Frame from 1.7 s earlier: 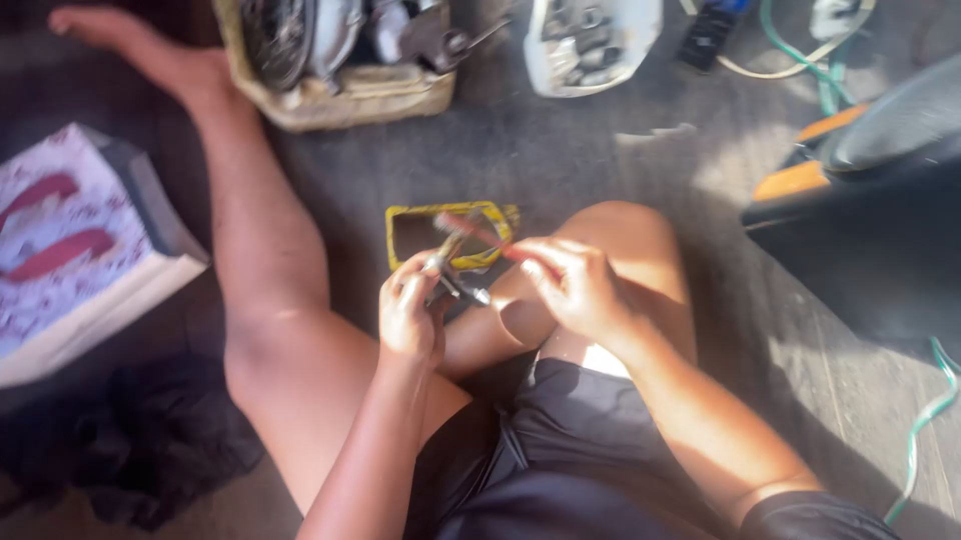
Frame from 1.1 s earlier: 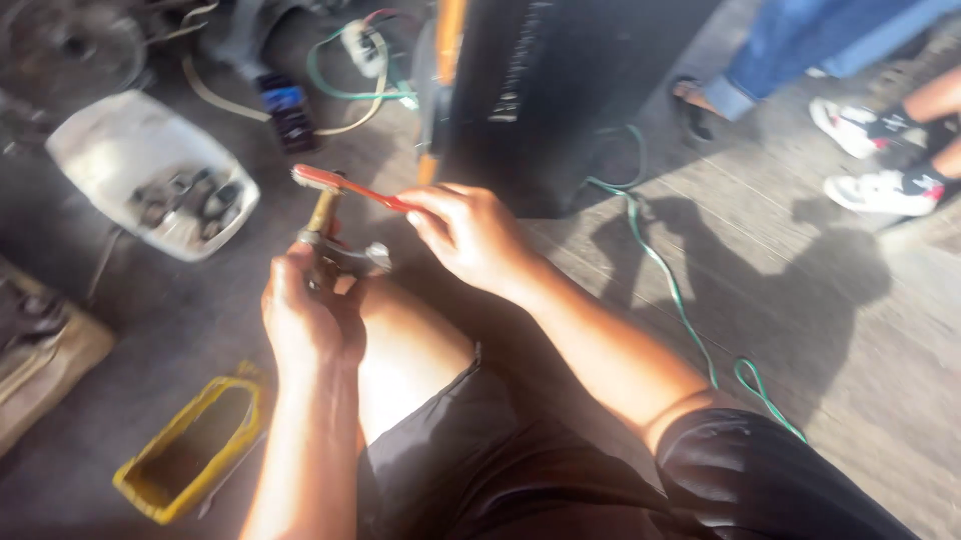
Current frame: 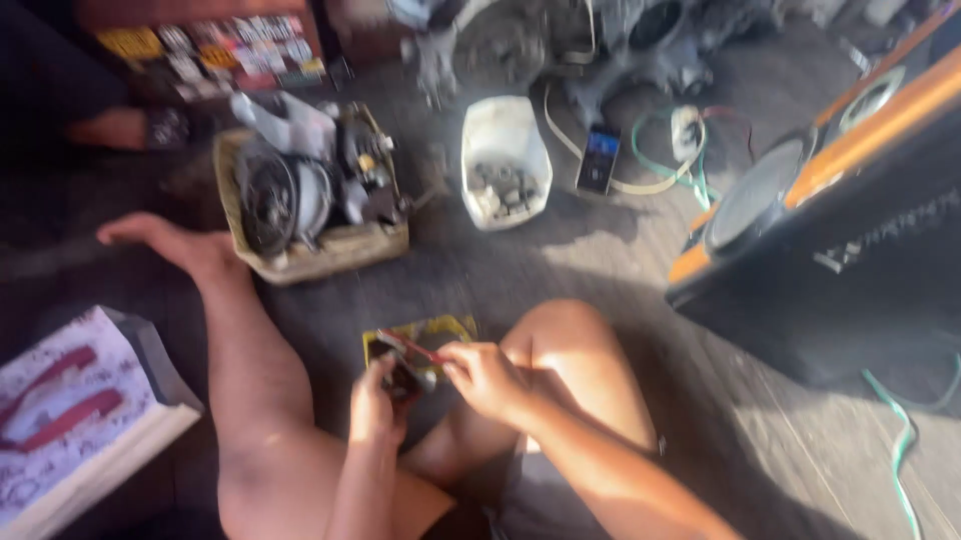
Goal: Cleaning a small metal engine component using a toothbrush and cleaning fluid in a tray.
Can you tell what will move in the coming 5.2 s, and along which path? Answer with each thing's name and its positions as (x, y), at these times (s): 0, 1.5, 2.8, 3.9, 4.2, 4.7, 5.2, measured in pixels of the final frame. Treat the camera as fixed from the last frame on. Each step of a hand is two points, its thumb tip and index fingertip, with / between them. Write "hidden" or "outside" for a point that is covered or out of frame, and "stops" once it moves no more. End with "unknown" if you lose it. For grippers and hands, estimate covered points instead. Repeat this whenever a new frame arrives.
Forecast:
red toothbrush: (419, 351) (467, 287) (494, 283) (466, 331) (453, 342) (468, 335) (469, 327)
small metal shaft with lever arm: (402, 369) (435, 289) (432, 297) (430, 337) (416, 345) (421, 351) (423, 349)
left hand: (383, 363)/(398, 353) (431, 284)/(439, 280) (417, 302)/(440, 283) (420, 342)/(435, 332) (403, 355)/(418, 337) (410, 350)/(425, 337) (410, 349)/(427, 337)
right hand: (452, 370)/(439, 361) (493, 317)/(481, 305) (526, 314)/(513, 294) (498, 350)/(483, 339) (490, 357)/(474, 346) (497, 350)/(482, 341) (494, 340)/(482, 335)

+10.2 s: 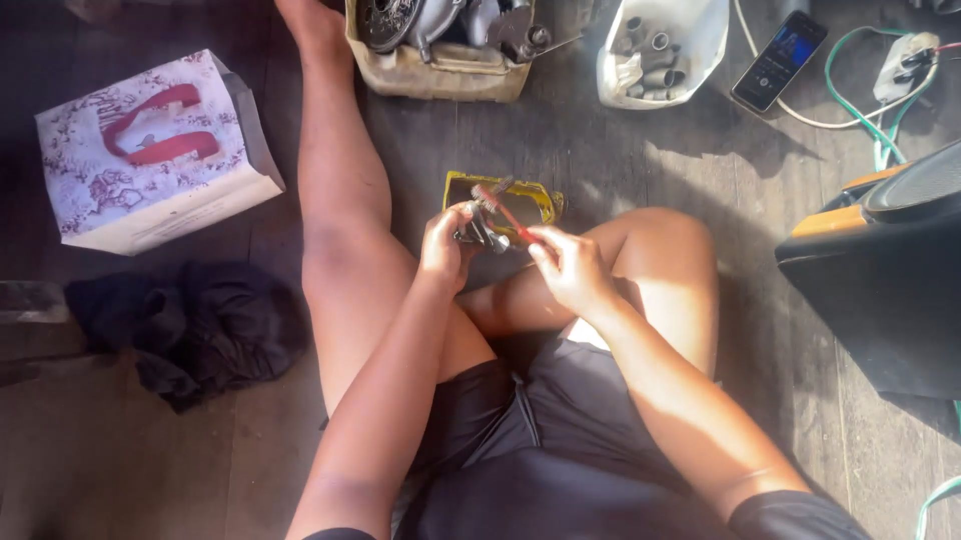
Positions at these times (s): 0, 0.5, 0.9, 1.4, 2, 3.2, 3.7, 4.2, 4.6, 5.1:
red toothbrush: (515, 224) (527, 215) (528, 213) (534, 219) (514, 237) (529, 218) (538, 205) (527, 233) (546, 211) (524, 229)
small metal shaft with lever arm: (476, 218) (472, 207) (475, 215) (481, 214) (481, 237) (476, 217) (477, 208) (481, 228) (472, 215) (483, 217)
left hand: (471, 212)/(478, 204) (465, 204)/(476, 195) (490, 229)/(491, 215) (484, 230)/(488, 206) (463, 226)/(481, 215) (471, 210)/(477, 207) (456, 200)/(475, 202) (459, 211)/(476, 213) (442, 200)/(485, 206) (461, 210)/(482, 208)
right hand: (535, 250)/(526, 236) (540, 242)/(534, 226) (546, 245)/(537, 231) (550, 251)/(542, 233) (536, 265)/(528, 248) (541, 250)/(541, 237) (550, 239)/(547, 227) (543, 263)/(537, 248) (546, 246)/(552, 225) (538, 263)/(537, 241)

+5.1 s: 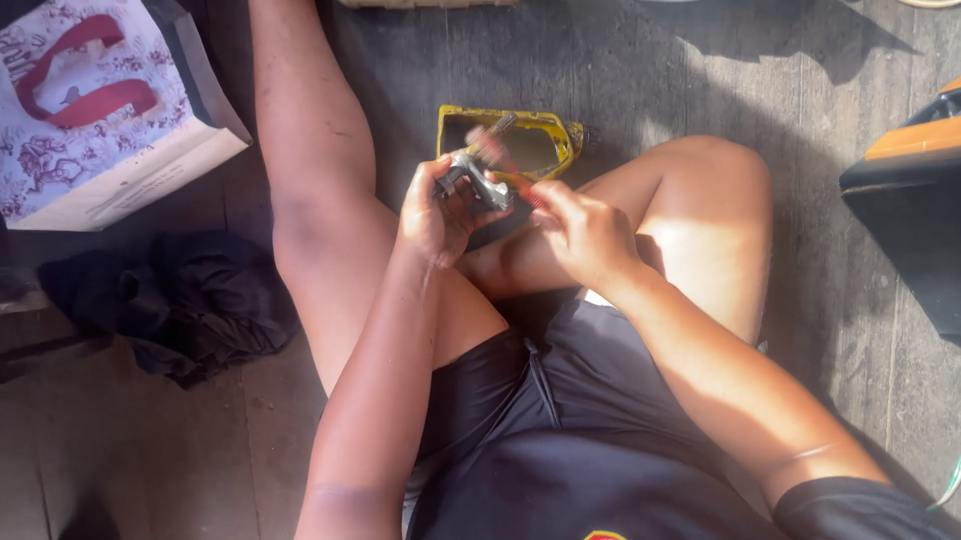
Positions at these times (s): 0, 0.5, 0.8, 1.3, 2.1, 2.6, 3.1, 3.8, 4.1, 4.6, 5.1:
red toothbrush: (518, 180) (520, 180) (531, 173) (517, 193) (533, 179) (517, 194) (535, 169) (522, 176) (503, 192) (530, 169) (529, 175)
small metal shaft with lever arm: (468, 168) (466, 176) (467, 179) (468, 181) (458, 186) stops
left hand: (441, 162)/(466, 157) (474, 194)/(475, 162) (475, 203)/(459, 139) (470, 211)/(446, 123) (466, 200)/(436, 138) (460, 188)/(460, 167) (450, 184)/(457, 172) (465, 192)/(462, 175) (454, 184)/(456, 171) (437, 183)/(456, 168) (446, 186)/(464, 166)
right hand: (536, 220)/(534, 194) (536, 219)/(532, 195) (547, 213)/(542, 193) (541, 224)/(532, 197) (555, 212)/(550, 191) (537, 224)/(527, 206) (551, 201)/(544, 181) (537, 208)/(532, 187) (525, 226)/(517, 207) (546, 205)/(542, 184) (540, 211)/(538, 190)

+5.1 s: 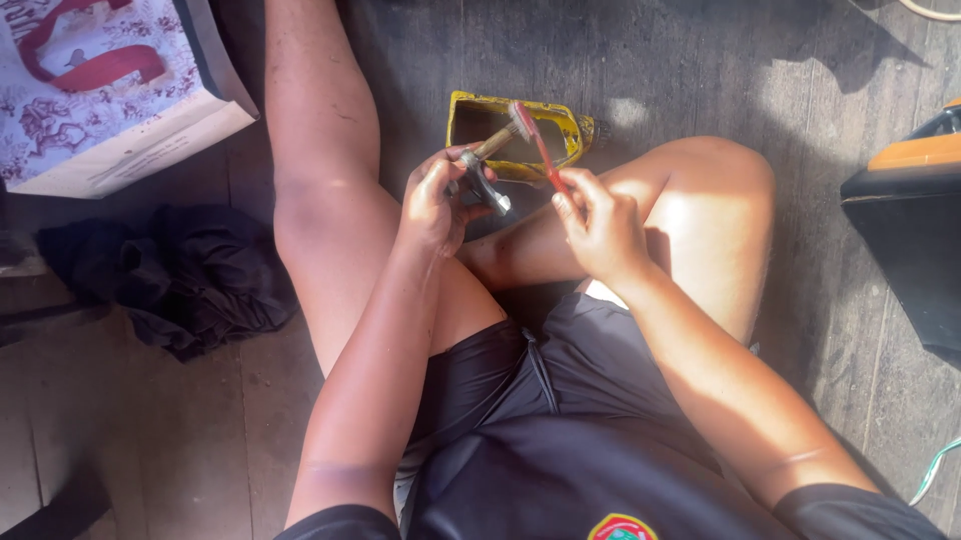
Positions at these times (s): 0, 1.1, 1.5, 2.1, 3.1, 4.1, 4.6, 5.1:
red toothbrush: (548, 162) (561, 168) (531, 175) (552, 167) (563, 151) (535, 186) (533, 177) (544, 171)
left hand: (461, 168)/(481, 148) (485, 183)/(482, 165) (485, 173)/(477, 161) (491, 191)/(490, 158) (484, 184)/(479, 161) (473, 173)/(468, 163) (458, 167)/(473, 151) (463, 168)/(479, 155)
right hand: (557, 200)/(557, 178) (568, 212)/(570, 189) (550, 221)/(548, 194) (563, 211)/(561, 188) (585, 190)/(577, 172) (561, 217)/(552, 198) (551, 214)/(547, 193) (555, 210)/(553, 189)

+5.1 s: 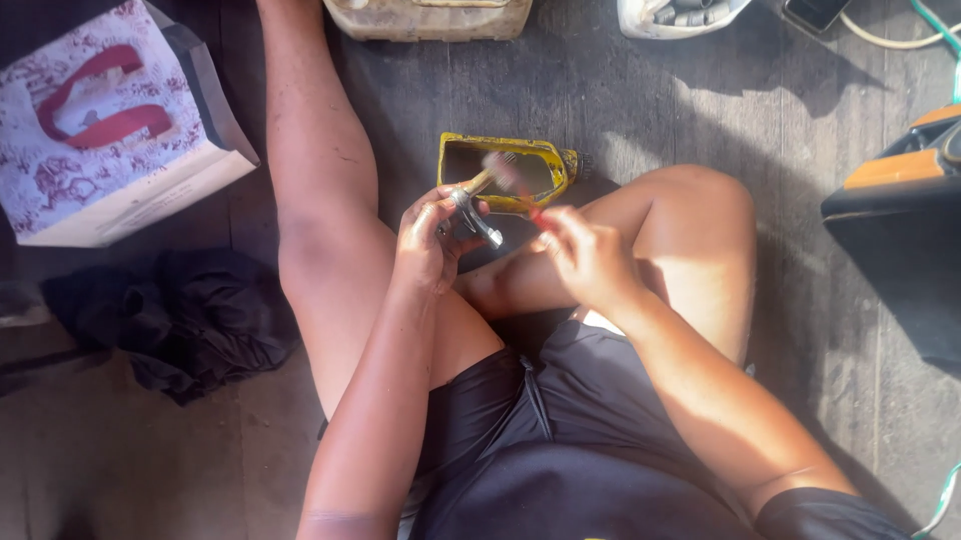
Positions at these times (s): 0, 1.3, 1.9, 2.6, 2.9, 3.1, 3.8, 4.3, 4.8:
red toothbrush: (529, 202) (526, 196) (516, 197) (521, 201) (534, 198) (543, 214) (546, 212) (542, 197) (516, 214)
left hand: (451, 203)/(467, 190) (457, 207)/(460, 197) (463, 213)/(466, 204) (462, 212)/(465, 198) (469, 216)/(474, 202) (458, 205)/(462, 193) (462, 212)/(469, 197) (467, 215)/(475, 196) (464, 207)/(470, 192)
right hand: (542, 238)/(538, 218) (538, 230)/(537, 214) (534, 232)/(533, 213) (541, 235)/(538, 216) (550, 234)/(547, 212) (562, 254)/(559, 236) (557, 248)/(558, 230) (553, 239)/(552, 222) (535, 250)/(535, 230)

